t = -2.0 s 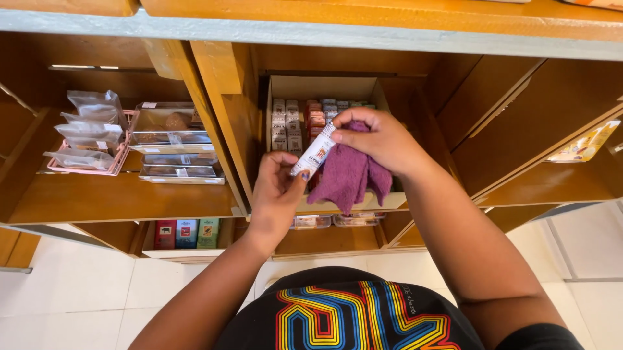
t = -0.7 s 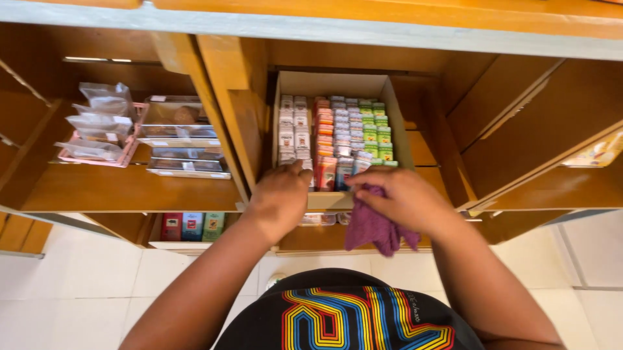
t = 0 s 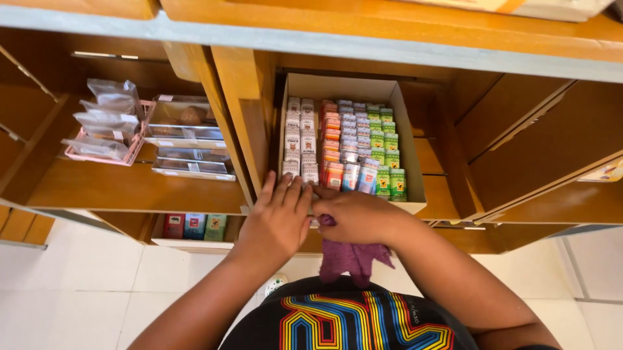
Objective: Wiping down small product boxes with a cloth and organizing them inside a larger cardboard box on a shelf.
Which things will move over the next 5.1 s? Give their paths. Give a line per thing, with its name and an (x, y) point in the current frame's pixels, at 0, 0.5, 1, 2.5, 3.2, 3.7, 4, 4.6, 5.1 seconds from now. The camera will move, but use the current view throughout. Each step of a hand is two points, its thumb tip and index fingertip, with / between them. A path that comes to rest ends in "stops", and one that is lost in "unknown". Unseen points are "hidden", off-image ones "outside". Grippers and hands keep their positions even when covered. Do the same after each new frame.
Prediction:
purple cloth: (352, 259) (365, 224) (331, 243) (327, 226) stops
left hand: (307, 216)/(304, 185) (311, 222)/(305, 205) (316, 249)/(317, 245) (310, 237)/(325, 225) (308, 240)/(321, 230) stops
right hand: (325, 233)/(326, 221) (337, 198)/(334, 197) (336, 146)/(327, 148) (307, 156)/(307, 120) (320, 121)/(307, 102) (303, 134)/(304, 123) (292, 145)/(293, 123) (293, 146)/(295, 128) (289, 150)/(290, 130)

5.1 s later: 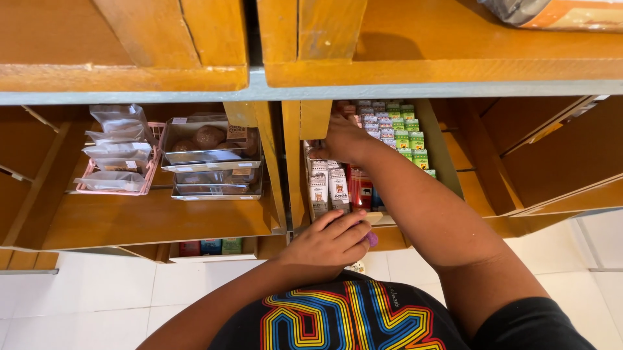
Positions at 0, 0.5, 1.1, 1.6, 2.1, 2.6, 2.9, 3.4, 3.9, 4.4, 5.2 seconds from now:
purple cloth: (371, 239) (372, 239) (370, 238) (368, 240) (370, 241) (372, 241) (373, 240) (373, 240) (375, 240) (333, 271) (353, 265)
small white product box: (318, 195) (318, 195) (318, 195) (318, 195) (318, 195) (318, 195) (318, 195) (318, 195) (323, 193) (348, 165) (323, 221)
left hand: (352, 255)/(363, 245) (352, 254)/(363, 245) (353, 252)/(365, 243) (352, 252)/(361, 243) (352, 254)/(363, 243) (357, 255)/(365, 245) (356, 253)/(365, 244) (359, 255)/(367, 245) (356, 255)/(363, 244) (323, 258)/(328, 253) (340, 241)/(337, 230)
right hand: (312, 157)/(309, 136) (314, 162)/(311, 142) (321, 147)/(320, 139) (316, 164)/(324, 158) (323, 143)/(326, 136) (315, 165)/(317, 158) (312, 167)/(316, 166) (310, 169)/(314, 168) (317, 178)/(311, 171) (357, 162)/(349, 142) (318, 158)/(319, 143)

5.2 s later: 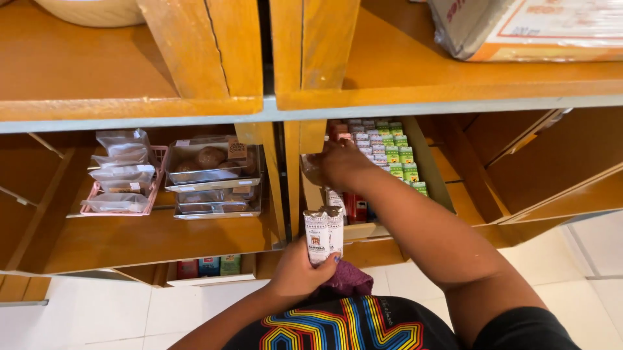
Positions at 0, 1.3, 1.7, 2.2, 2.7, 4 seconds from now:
small white product box: (336, 231) (328, 230) (329, 230) (328, 226) (329, 228) (317, 187)
small white product box: hidden (336, 164) (313, 177) (311, 176) (311, 176) hidden
right hand: (312, 176)/(313, 161) (349, 158)/(342, 150) (319, 159)/(317, 150) (320, 177)/(316, 161) (315, 185)/(322, 141) (320, 175)/(321, 169)

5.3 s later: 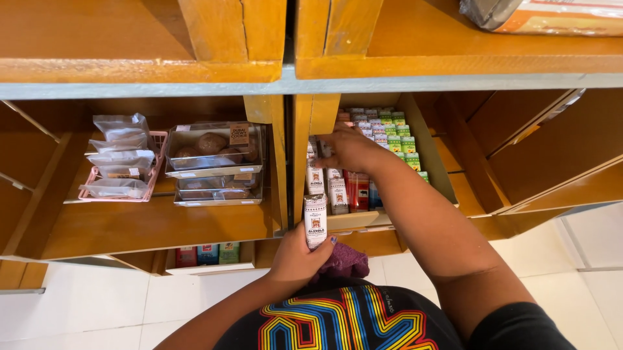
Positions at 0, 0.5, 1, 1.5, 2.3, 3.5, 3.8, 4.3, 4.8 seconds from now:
purple cloth: (346, 262) (347, 262) (345, 270) (346, 270) (351, 275) stops
small white product box: (315, 221) (328, 176) (318, 188) (314, 199) stops
left hand: (332, 241)/(322, 238) (342, 244)/(329, 216) (335, 257)/(340, 230) (335, 256)/(340, 230) (343, 260)/(348, 235) (347, 261)/(351, 240) stops
right hand: (318, 168)/(313, 137) (337, 165)/(334, 161) (313, 177)/(313, 166) (323, 176)/(320, 167) (347, 175)/(337, 171) (337, 171)/(341, 166) (343, 175)/(338, 178) (334, 177)/(332, 169) (344, 174)/(321, 171)

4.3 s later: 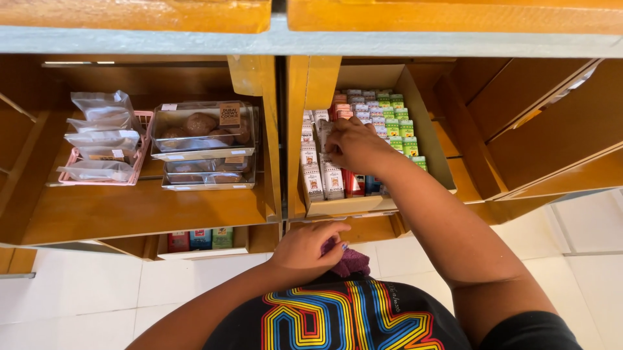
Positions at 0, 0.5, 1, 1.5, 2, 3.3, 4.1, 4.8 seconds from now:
right hand: (334, 163)/(332, 154) (344, 160)/(320, 155) (341, 118)/(334, 113) (319, 117)/(320, 95) (324, 119)/(324, 96) (349, 167)/(322, 167) (326, 157)/(326, 149) (335, 168)/(333, 159)

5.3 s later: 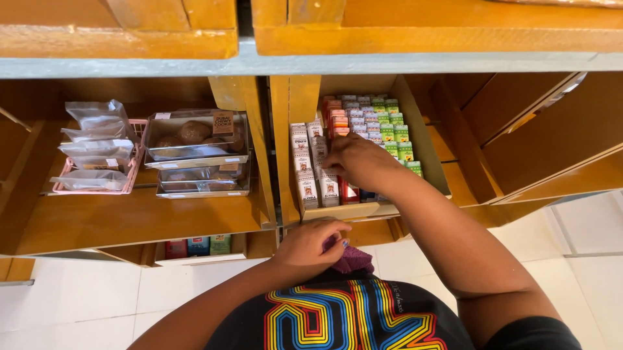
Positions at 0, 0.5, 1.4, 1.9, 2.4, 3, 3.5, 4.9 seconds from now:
purple cloth: (352, 260) (352, 261) (352, 262) (350, 261) (350, 261) (352, 267) (348, 268) (463, 234)
left hand: (343, 244)/(347, 230) (342, 247)/(346, 232) (342, 247)/(344, 234) (339, 247)/(343, 233) (340, 247)/(343, 233) (342, 250)/(344, 236) (338, 251)/(341, 236) (378, 186)/(383, 170)
right hand: (332, 173)/(327, 167) (334, 155)/(321, 152) (324, 170)/(332, 158) (343, 156)/(335, 157) (340, 147)/(335, 147) (331, 140)/(322, 132) (335, 128)/(326, 120) (462, 233)/(462, 212)

